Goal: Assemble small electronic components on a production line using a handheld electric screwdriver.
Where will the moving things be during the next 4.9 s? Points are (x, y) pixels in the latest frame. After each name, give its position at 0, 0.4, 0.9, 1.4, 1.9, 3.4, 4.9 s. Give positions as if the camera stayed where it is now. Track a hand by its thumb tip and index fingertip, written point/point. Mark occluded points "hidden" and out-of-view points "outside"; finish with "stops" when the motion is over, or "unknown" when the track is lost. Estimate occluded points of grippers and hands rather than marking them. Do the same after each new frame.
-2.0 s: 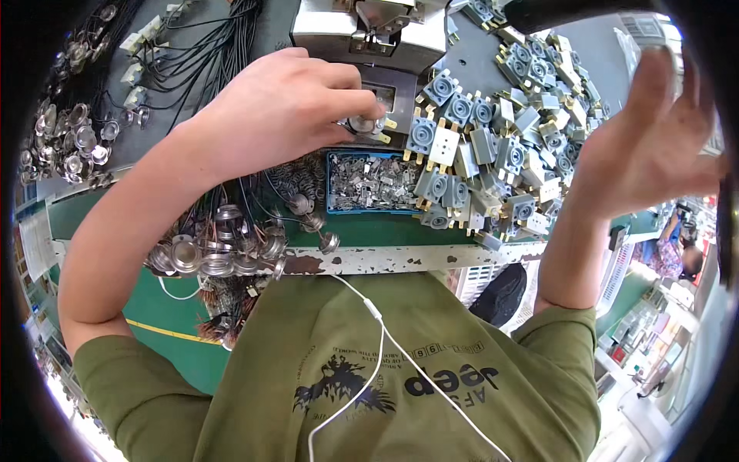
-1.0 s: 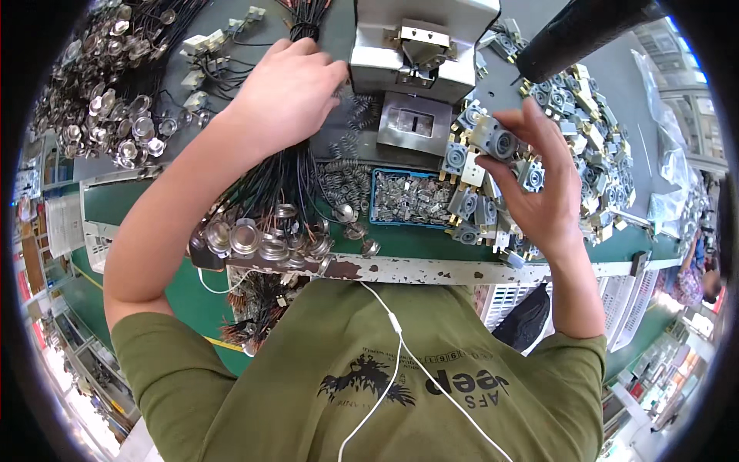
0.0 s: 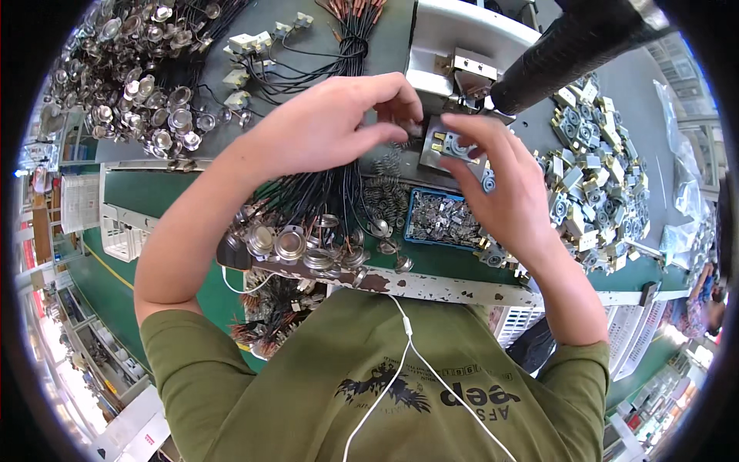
small coil spring: (411, 131) (421, 132) (416, 115) (414, 126) (415, 117) hidden hidden
left hand: (398, 137)/(406, 115) (410, 143)/(416, 114) (405, 125)/(411, 106) (405, 133)/(409, 112) (403, 123)/(403, 108) (324, 191)/(329, 190) (301, 200)/(308, 198)
right hand: (451, 165)/(444, 128) (429, 145)/(431, 129) (432, 134)/(435, 127) (422, 140)/(422, 122) (422, 129)/(425, 123) (365, 193)/(373, 190) (395, 178)/(381, 172)

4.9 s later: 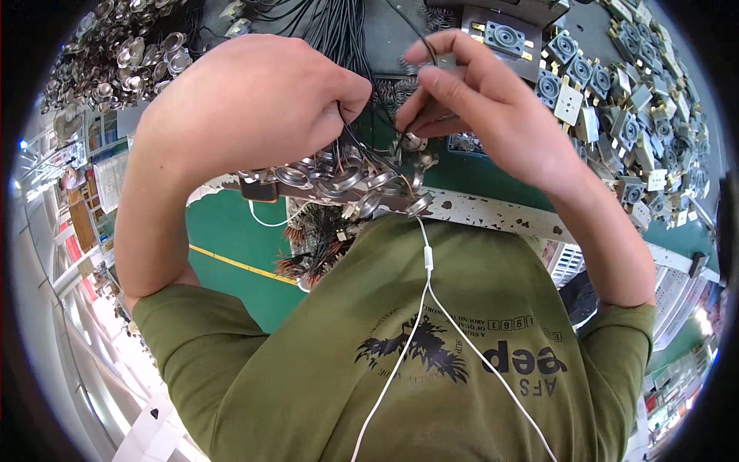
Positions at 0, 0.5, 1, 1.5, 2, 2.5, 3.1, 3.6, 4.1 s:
round metal capsule on black lead: (413, 143) (507, 210) (525, 190) (539, 173) (550, 159) (575, 79) (553, 35) (531, 46) (508, 87)
left hand: (312, 111)/(322, 110) (350, 131)/(354, 125) (496, 25)/(500, 8) (497, 46)/(492, 34) (505, 63)/(505, 45) (468, 47)/(460, 37) (460, 35)/(454, 20) (444, 31)/(460, 29) (477, 89)/(479, 64)
right hand: (425, 73)/(409, 70) (452, 111)/(416, 76) (518, 121)/(508, 84) (488, 180)/(492, 88) (519, 172)/(520, 106) (558, 100)/(561, 52) (566, 41)/(544, 14) (527, 48)/(505, 32) (525, 93)/(514, 52)

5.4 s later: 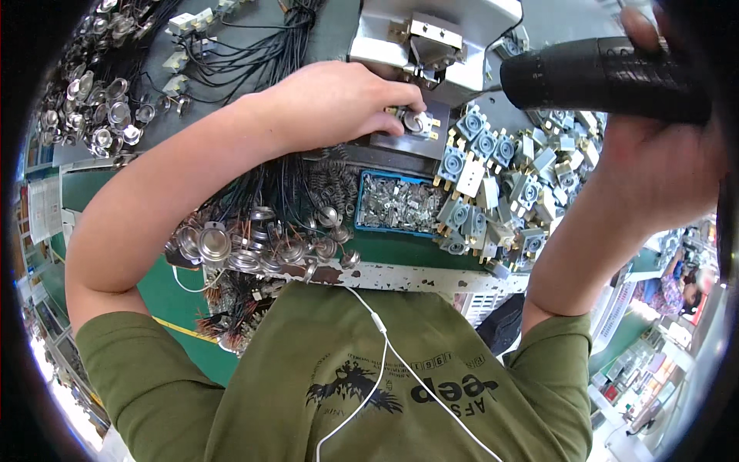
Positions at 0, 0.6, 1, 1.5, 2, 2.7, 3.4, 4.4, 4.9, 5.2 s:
black electric screwdriver: (612, 79) (582, 22) outside (586, 67) (576, 69) (554, 78) (559, 85) (589, 14) outside (592, 70)
left hand: (398, 126)/(411, 105) (396, 131)/(414, 110) (394, 131)/(414, 111) (399, 133)/(413, 109) (399, 131)/(411, 108) (397, 132)/(407, 110) (401, 181)/(403, 177) (394, 211)/(399, 210) (397, 207)/(406, 206) (395, 194)/(401, 187)

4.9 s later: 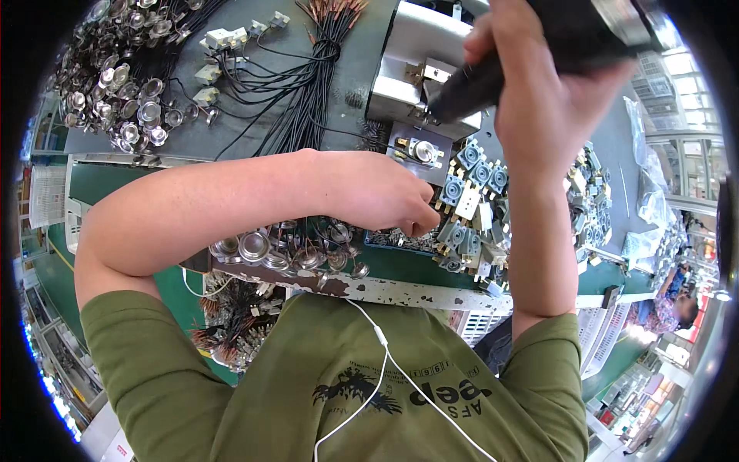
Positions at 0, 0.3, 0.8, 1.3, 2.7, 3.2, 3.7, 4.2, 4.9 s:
black electric screwdriver: (548, 40) (569, 107) (531, 108) (518, 91) (581, 100) (484, 70) stops
grey thermostat housing with brass tabs: (468, 203) (468, 203) (468, 203) (468, 203) (468, 203) (470, 203) (506, 184) (479, 191) (422, 150)
bundle of black leads with metal capsules: (296, 129) (296, 129) (296, 129) (296, 129) (296, 129) (298, 168) (288, 170) (291, 165) (287, 178)
left hand: (404, 225)/(412, 225) (403, 213)/(409, 208) (405, 158)/(402, 149) (392, 156)/(393, 151) (405, 167)/(419, 148) (361, 25)/outside (341, 92)/(342, 70) (340, 59)/(334, 51) (326, 101)/(334, 84)
right hand: outside (566, 41)/(564, 34) (548, 70)/(564, 52) (517, 36)/(545, 17) (578, 50)/(606, 30) (466, 220)/(468, 181) (522, 200)/(520, 159) (500, 229)/(491, 162) (440, 161)/(436, 132)

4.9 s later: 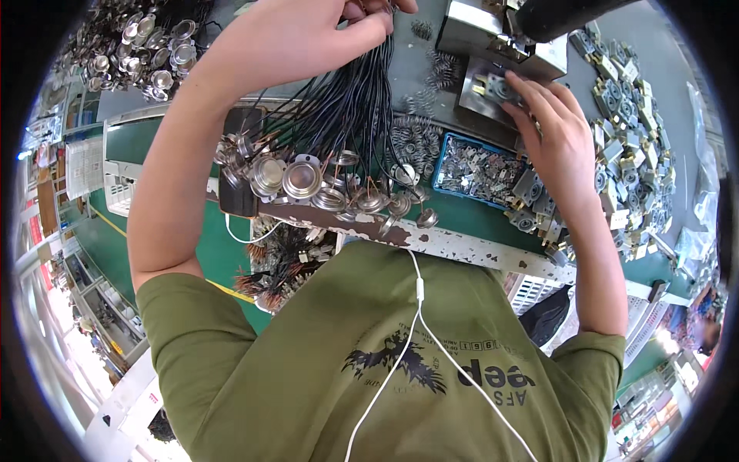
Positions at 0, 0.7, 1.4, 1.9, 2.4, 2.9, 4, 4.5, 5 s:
bundle of black leads with metal capsules: (344, 110) (368, 75) (368, 75) (368, 75) (368, 75) (368, 75) (335, 118) (339, 140) (339, 140)
left hand: (389, 23)/(396, 9) (333, 119)/(353, 117) (331, 128)/(340, 132) (327, 138)/(336, 140) (335, 149)/(359, 138) (333, 142)/(344, 132) (448, 38)/(464, 24) (505, 86)/(505, 73) (480, 83)/(483, 78)
right hand: (515, 106)/(511, 73) (400, 100)/(406, 112) (428, 85)/(418, 91) (457, 78)/(437, 77) (460, 81)/(439, 78) (466, 76)/(445, 72) (487, 161)/(479, 86) (469, 184)/(466, 160) (469, 193)/(463, 168)

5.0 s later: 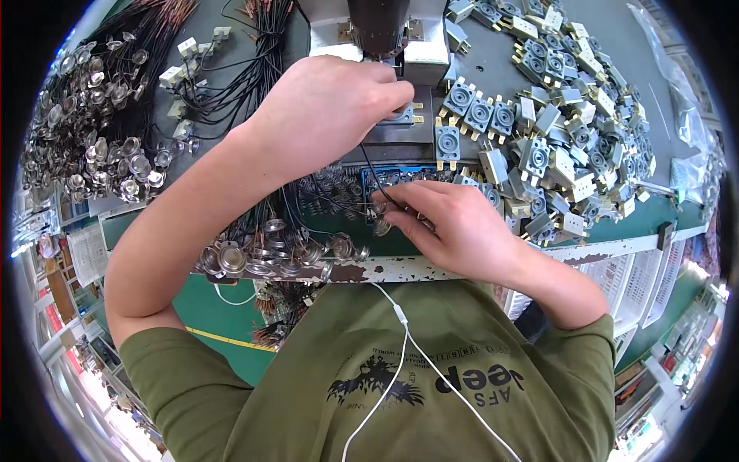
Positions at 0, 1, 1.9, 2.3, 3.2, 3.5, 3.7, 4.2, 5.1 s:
black electric screwdriver: (379, 18) (379, 18) (379, 18) (379, 18) (379, 18) outside outside outside outside
round metal capsule on black lead: hidden (422, 126) (412, 119) (400, 153) (397, 110) (391, 111) (401, 110) stops
left hand: (374, 112)/(375, 106) (351, 141)/(350, 124) (345, 131)/(341, 123) (376, 164)/(343, 144) (384, 125)/(392, 102) (379, 123)/(390, 100) (386, 123)/(399, 100) (385, 125)/(396, 102) (385, 129)/(404, 101)
right hand: (396, 221)/(384, 198) (436, 120)/(406, 99) (417, 126)/(399, 102) (404, 170)/(384, 135) unknown

